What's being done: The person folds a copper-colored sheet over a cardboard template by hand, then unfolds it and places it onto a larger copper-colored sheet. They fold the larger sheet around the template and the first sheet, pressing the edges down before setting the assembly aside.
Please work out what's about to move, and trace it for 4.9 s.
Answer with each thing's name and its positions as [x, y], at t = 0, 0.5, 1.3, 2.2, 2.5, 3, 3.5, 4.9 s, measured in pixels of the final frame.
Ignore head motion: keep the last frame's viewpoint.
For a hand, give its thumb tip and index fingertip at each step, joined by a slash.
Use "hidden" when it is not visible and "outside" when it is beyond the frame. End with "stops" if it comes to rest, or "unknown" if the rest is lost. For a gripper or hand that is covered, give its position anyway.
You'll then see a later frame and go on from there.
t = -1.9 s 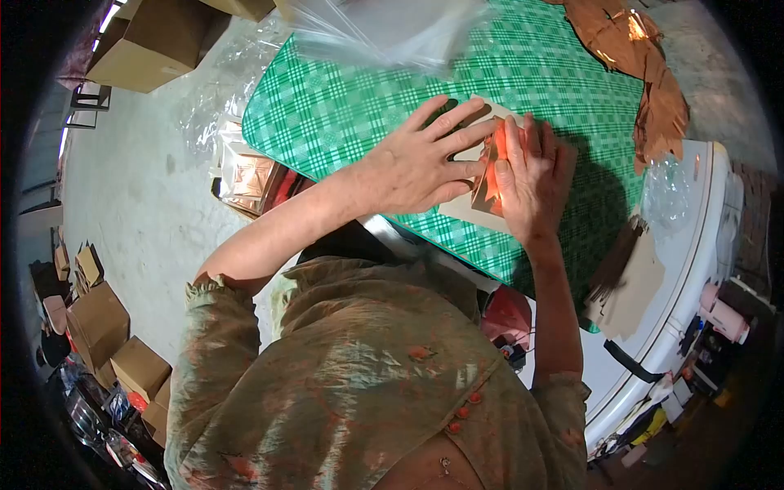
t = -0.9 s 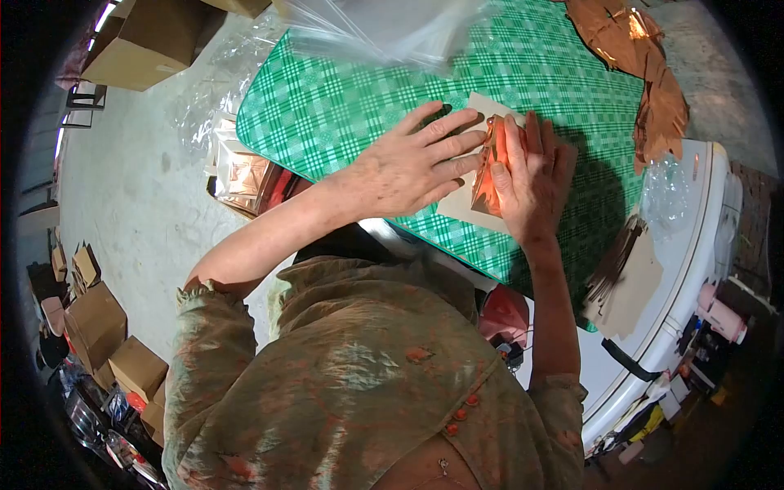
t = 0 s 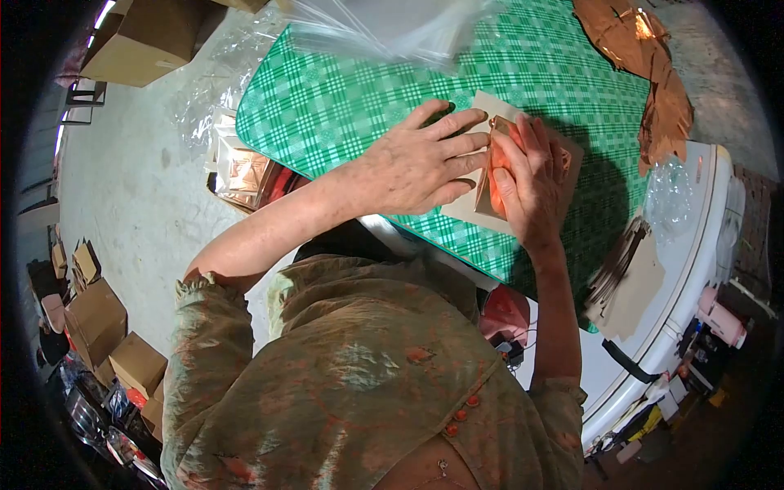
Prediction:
left hand: [466, 188]/[487, 159] [470, 188]/[488, 157] [469, 195]/[489, 167] [479, 153]/[500, 124] [471, 136]/[495, 117] [467, 138]/[496, 121] [470, 150]/[498, 128] [459, 165]/[491, 145]
right hand: [497, 171]/[499, 132] [489, 173]/[492, 130] [479, 178]/[501, 121] [470, 181]/[506, 122] stops

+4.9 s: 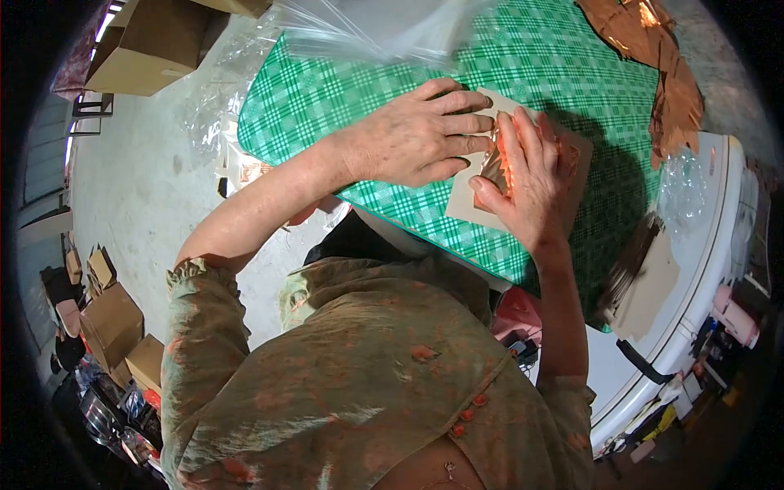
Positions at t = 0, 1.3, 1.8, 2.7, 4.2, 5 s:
left hand: [462, 165]/[494, 143] [461, 184]/[495, 147] [455, 209]/[490, 162] [470, 148]/[493, 124] [461, 180]/[491, 147] [461, 170]/[483, 145]

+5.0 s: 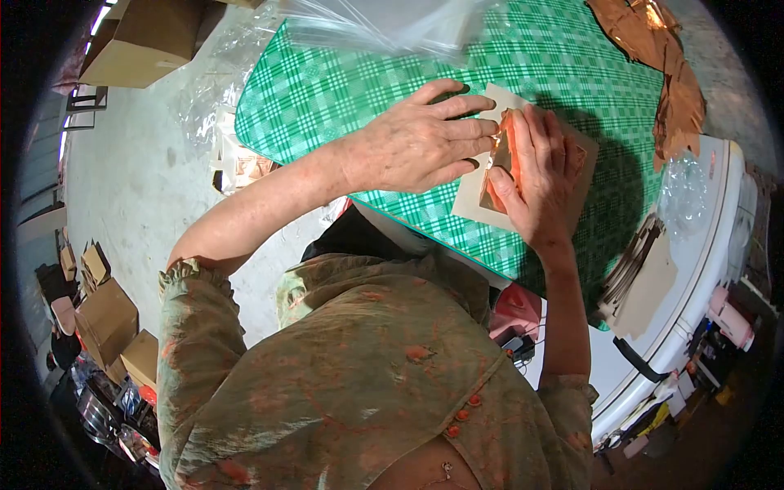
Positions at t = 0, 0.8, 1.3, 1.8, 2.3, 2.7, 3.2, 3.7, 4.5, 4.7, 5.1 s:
copper foil sheet: [528, 165] [530, 166] [552, 180] [547, 189] [544, 185] [549, 186] [556, 191] [565, 199] [556, 191] stops
left hand: [469, 168]/[492, 143] [465, 193]/[497, 168] [502, 178]/[505, 170] [512, 159]/[527, 146] [514, 136]/[534, 125] [513, 133]/[533, 109] [557, 143]/[557, 96] [569, 161]/[574, 118] [559, 203]/[579, 151] [565, 204]/[585, 150] [553, 198]/[576, 151]
right hand: [491, 171]/[516, 115] [483, 176]/[505, 122] [480, 184]/[515, 117] [478, 188]/[520, 120] [470, 188]/[522, 125] [477, 191]/[526, 120] [472, 193]/[523, 118] [554, 176]/[579, 125] unknown

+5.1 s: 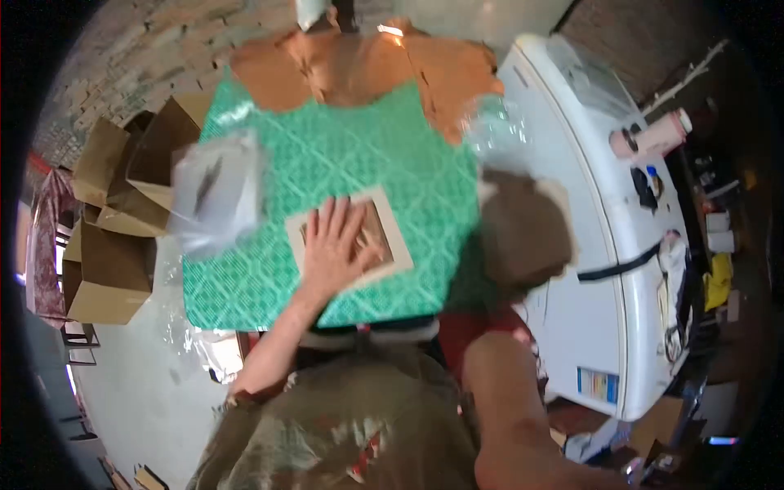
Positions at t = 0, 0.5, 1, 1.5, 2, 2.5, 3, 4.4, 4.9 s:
copper foil sheet: [349, 240] [340, 245] [342, 244] [338, 272] [339, 297] [340, 302] [333, 293] [316, 229] [318, 262]
beige cardboard template: [349, 240] [349, 240] [349, 240] [345, 267] [347, 292] [346, 300] [330, 292] [312, 229] [318, 260]
left hand: [374, 246]/[358, 206] [376, 246]/[358, 205] [376, 247]/[359, 207] [378, 270]/[362, 228] [377, 300]/[365, 255] [302, 269]/[322, 236] [275, 298]/[280, 281] [263, 288]/[251, 256] [278, 276]/[277, 256]

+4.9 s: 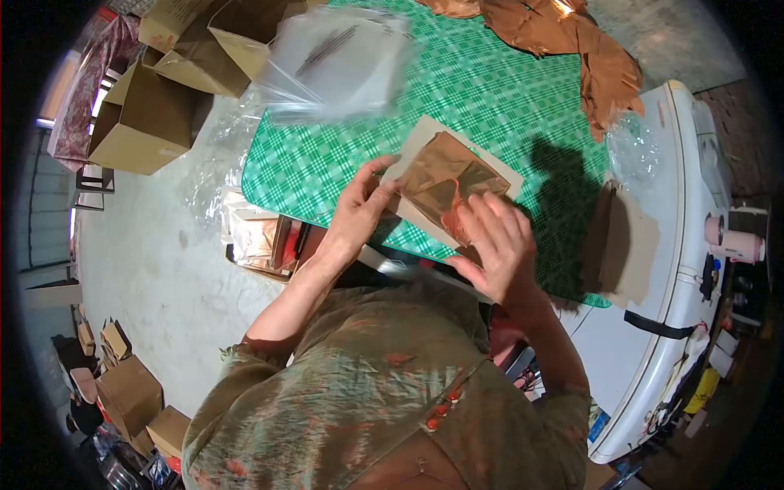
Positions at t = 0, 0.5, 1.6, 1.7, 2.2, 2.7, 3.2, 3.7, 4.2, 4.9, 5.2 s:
copper foil sheet: [452, 187] [449, 188] [488, 174] [488, 177] [545, 164] [574, 158] [538, 154] [534, 142] [534, 145] [527, 149] [520, 147]
beige cardboard template: [450, 185] [448, 187] [458, 183] [459, 181] [464, 172] [456, 143] [423, 139] [374, 121] outside outside outside
left hand: [392, 181]/[394, 158] [386, 186]/[390, 168] [401, 183]/[407, 168] [403, 181]/[408, 166] [407, 172]/[415, 155] [397, 151]/[401, 133] [362, 162]/[364, 141] [302, 158]/[303, 138] [360, 8]/outside outside [462, 85]/[472, 59]
right hand: [454, 259]/[466, 205] [455, 241]/[461, 198] [497, 217]/[510, 190] [493, 220]/[510, 186] [553, 201]/[556, 189] [621, 179]/[608, 179] [579, 184]/[585, 171] [507, 182]/[520, 150] [509, 184]/[526, 153] [533, 204]/[561, 166] [554, 187]/[564, 165]

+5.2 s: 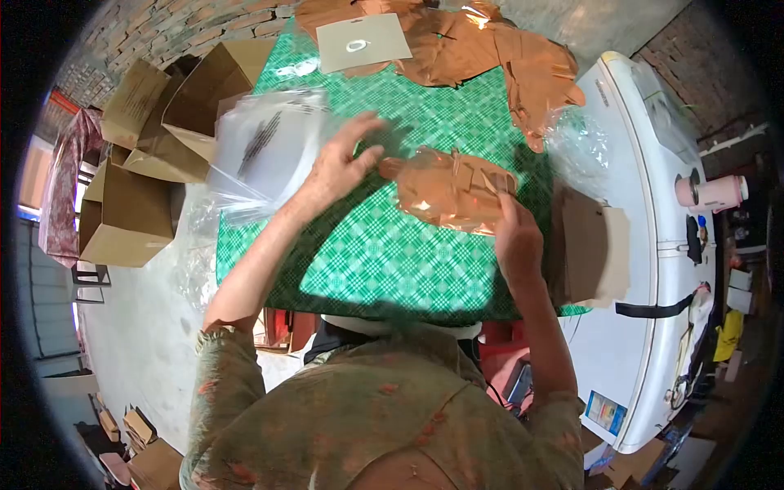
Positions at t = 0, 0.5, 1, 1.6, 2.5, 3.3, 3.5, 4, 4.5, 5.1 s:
copper foil sheet: [452, 190] [457, 190] [424, 211] [423, 212] [425, 207] [441, 193] [441, 196] [425, 182] [413, 190] [408, 194]
left hand: [377, 151]/[380, 122] [372, 235]/[380, 204] [382, 260]/[395, 238] [407, 220]/[413, 200] [414, 230]/[415, 195] [416, 222]/[408, 193] [411, 212]/[401, 192] [352, 190]/[354, 194] [373, 169]/[346, 162] [337, 181]/[307, 154]
right hand: [498, 217]/[502, 192] [491, 178]/[484, 176] [456, 164]/[469, 148] [468, 257]/[469, 225] [438, 252]/[458, 203] [473, 183]/[482, 180] [481, 194]/[489, 194] [422, 226]/[425, 191] [411, 230]/[418, 192] [421, 166]/[435, 131]

